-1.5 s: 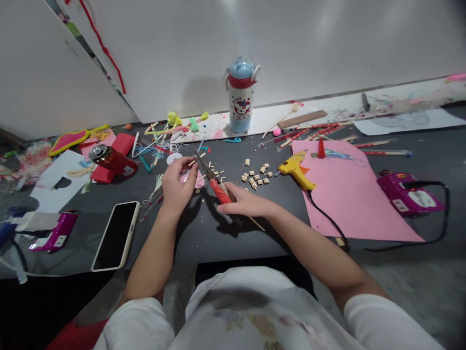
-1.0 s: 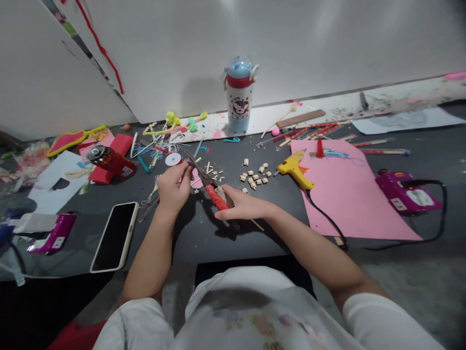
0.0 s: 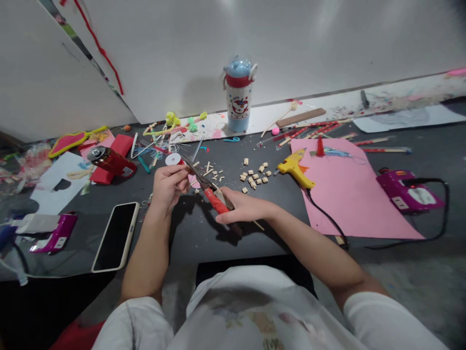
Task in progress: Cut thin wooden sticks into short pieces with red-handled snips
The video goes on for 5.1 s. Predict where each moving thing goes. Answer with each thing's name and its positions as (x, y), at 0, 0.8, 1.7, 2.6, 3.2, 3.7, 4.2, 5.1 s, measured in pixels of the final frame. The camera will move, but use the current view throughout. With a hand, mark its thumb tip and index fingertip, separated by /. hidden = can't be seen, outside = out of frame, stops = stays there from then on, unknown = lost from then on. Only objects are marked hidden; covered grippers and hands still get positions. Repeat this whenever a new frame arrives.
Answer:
short thin wooden stick: (186, 168) (187, 165) (187, 165) (190, 164) (188, 166) (189, 163) (196, 162) (189, 165)

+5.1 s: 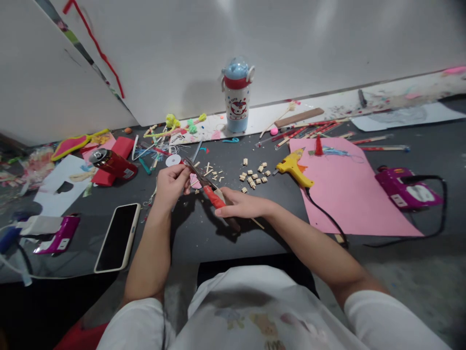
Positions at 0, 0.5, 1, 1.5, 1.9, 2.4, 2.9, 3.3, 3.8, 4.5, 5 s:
red-handled snips: (208, 189) (207, 188) (209, 188) (210, 184) (215, 177) (222, 167) (229, 162) (238, 159) (235, 161) (234, 161) (238, 160)
short thin wooden stick: (189, 166) (188, 166) (194, 165) (192, 164) (191, 163) (195, 165) (208, 173) (217, 175) (222, 181) (224, 183) (226, 179)
left hand: (194, 169)/(190, 180) (193, 167)/(191, 179) (191, 166)/(191, 176) (191, 164)/(192, 173) (194, 163)/(194, 171) (196, 166)/(198, 167) (209, 174)/(211, 169) (215, 178)/(215, 175) (221, 185)/(223, 181) (226, 187)/(228, 181) (225, 184)/(227, 180)
right hand: (214, 215)/(221, 206) (214, 214)/(222, 205) (218, 212)/(223, 209) (218, 206)/(221, 207) (225, 197)/(219, 196) (225, 181)/(225, 186) (223, 185)/(223, 178) (223, 184)/(228, 171) (225, 180)/(230, 173) (229, 180)/(231, 171) (229, 177)/(233, 171)

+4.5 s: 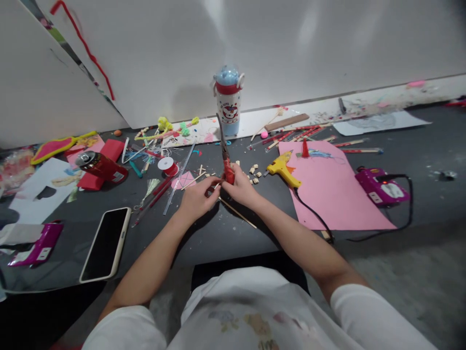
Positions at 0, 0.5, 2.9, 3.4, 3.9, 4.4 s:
red-handled snips: (226, 163) (231, 163) (216, 172) (216, 172) (212, 181) (208, 190)
short thin wooden stick: (217, 185) (219, 181) (208, 179) (204, 177) (179, 164) (182, 166)
left hand: (219, 189)/(221, 183) (218, 185)/(220, 182) (209, 181)/(210, 182) (202, 179)/(204, 180) (180, 163)/(183, 164) (183, 168)/(181, 169)
right hand: (222, 182)/(224, 173) (222, 179)/(226, 173) (219, 177)/(213, 185) (215, 178)/(214, 185) unknown

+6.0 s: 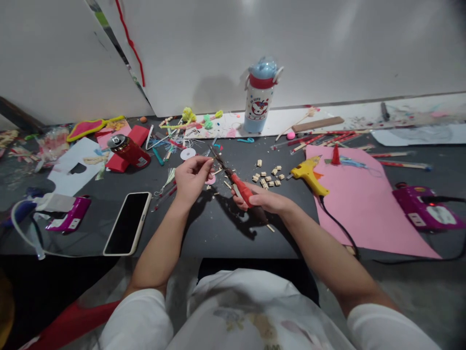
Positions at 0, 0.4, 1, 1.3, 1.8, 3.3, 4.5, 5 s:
red-handled snips: (235, 179) (236, 179) (232, 181) (234, 175) (234, 175) (225, 187) (222, 192) (229, 180)
short thin wooden stick: (213, 159) (210, 158) (213, 154) hidden hidden (206, 159) (201, 164) hidden
left hand: (214, 160)/(211, 160) (211, 159)/(209, 161) (213, 160)/(217, 159) (242, 197)/(246, 176) (244, 194)/(244, 177) (205, 164)/(209, 163) (207, 166)/(206, 173) (216, 163)/(222, 166)
right hand: (249, 200)/(235, 196) (252, 201)/(234, 197) (239, 202)/(233, 193) (236, 200)/(228, 178) (231, 204)/(228, 173) (229, 213)/(233, 197) (229, 222)/(230, 200) (229, 204)/(232, 194)

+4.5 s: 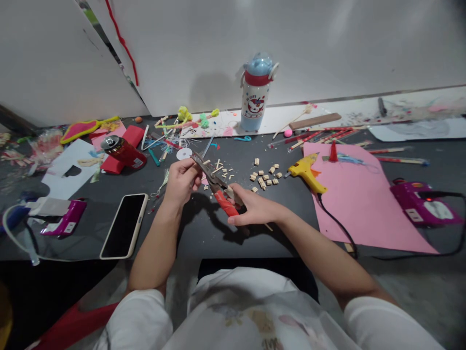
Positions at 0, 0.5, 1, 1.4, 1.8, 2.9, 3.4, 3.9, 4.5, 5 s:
red-handled snips: (219, 193) (226, 181) (227, 175) (227, 174) (226, 169) (241, 163) (236, 162) stops
left hand: (203, 166)/(201, 174) (212, 164)/(218, 166) (237, 185)/(235, 174) (236, 186)/(234, 175) (239, 183)/(235, 173) (201, 130)/(201, 131) (206, 115)/(206, 115) (220, 118)/(210, 113) unknown
right hand: (226, 223)/(227, 200) (226, 204)/(229, 194) (229, 200)/(222, 182) (229, 200)/(222, 183) (228, 193)/(229, 192) (235, 181)/(235, 181) stops

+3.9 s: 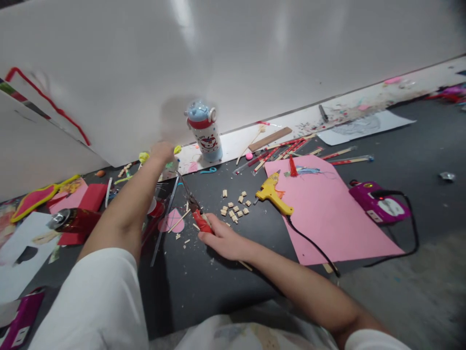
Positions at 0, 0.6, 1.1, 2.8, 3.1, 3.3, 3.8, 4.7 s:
red-handled snips: (196, 213) (197, 213) (197, 212) hidden (198, 218) (197, 220) (202, 215) (209, 206)

